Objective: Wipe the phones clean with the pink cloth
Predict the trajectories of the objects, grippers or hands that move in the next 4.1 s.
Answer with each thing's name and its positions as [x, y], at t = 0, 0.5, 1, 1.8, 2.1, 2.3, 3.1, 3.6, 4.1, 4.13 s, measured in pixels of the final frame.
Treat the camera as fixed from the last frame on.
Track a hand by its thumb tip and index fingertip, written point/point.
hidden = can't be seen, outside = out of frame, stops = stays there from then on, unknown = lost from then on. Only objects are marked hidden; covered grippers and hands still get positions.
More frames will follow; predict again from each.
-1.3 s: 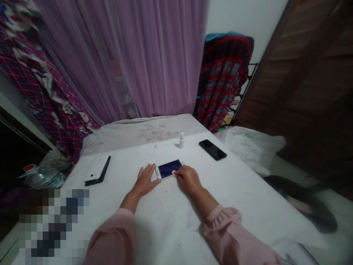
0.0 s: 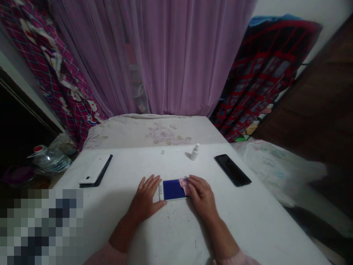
pink cloth: [184, 185] [181, 182] [166, 181] [160, 197] [164, 185] [169, 179] [193, 189] [166, 195] stops
right hand: [191, 185]/[187, 180] [185, 186]/[181, 180] [168, 182]/[166, 181] [163, 198]/[159, 197] [165, 184]/[164, 184] [170, 181]/[169, 180] [196, 193]/[191, 186] [167, 199]/[164, 197] [170, 198]/[164, 195] [171, 199]/[165, 196]

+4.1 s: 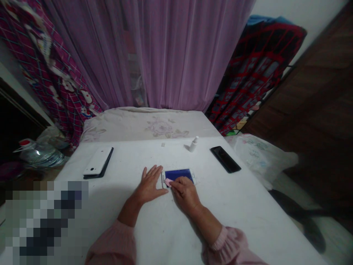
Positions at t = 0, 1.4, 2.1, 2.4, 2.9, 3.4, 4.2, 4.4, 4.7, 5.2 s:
pink cloth: [169, 182] [173, 180] [190, 177] [187, 168] [187, 168] [188, 173] [184, 168] [187, 176] [185, 174] [183, 180]
right hand: [173, 185]/[168, 183] [175, 182]/[171, 180] [192, 179]/[188, 177] [189, 171]/[187, 170] [189, 169]/[187, 169] [190, 174]/[187, 174] [186, 169]/[184, 170] [189, 178]/[186, 176] [186, 174]/[184, 175] [185, 182]/[182, 180]

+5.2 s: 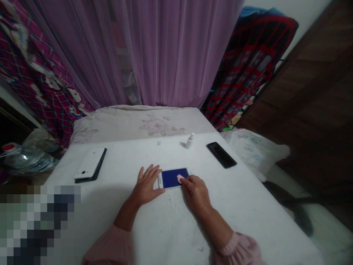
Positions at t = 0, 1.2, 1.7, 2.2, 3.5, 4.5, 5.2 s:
pink cloth: [180, 178] [172, 180] [168, 172] [174, 178] [179, 183] [173, 175] [172, 177]
left hand: [162, 189]/[162, 171] [162, 189]/[161, 171] [163, 190]/[162, 171] [161, 189]/[161, 169] [174, 186]/[176, 177] [174, 181]/[171, 170] [174, 182]/[170, 171]
right hand: [182, 180]/[179, 179] [174, 181]/[171, 181] [169, 175]/[167, 172] [184, 179]/[182, 169] [183, 185]/[182, 168] [184, 186]/[183, 169] [184, 187]/[184, 166]

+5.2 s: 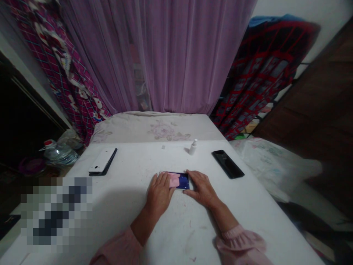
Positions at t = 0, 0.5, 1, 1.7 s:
pink cloth: [173, 180] [184, 179] [179, 181] [189, 185]
left hand: [174, 186]/[172, 175] [182, 185]/[182, 174] [177, 186]/[178, 175] [188, 193]/[191, 183]

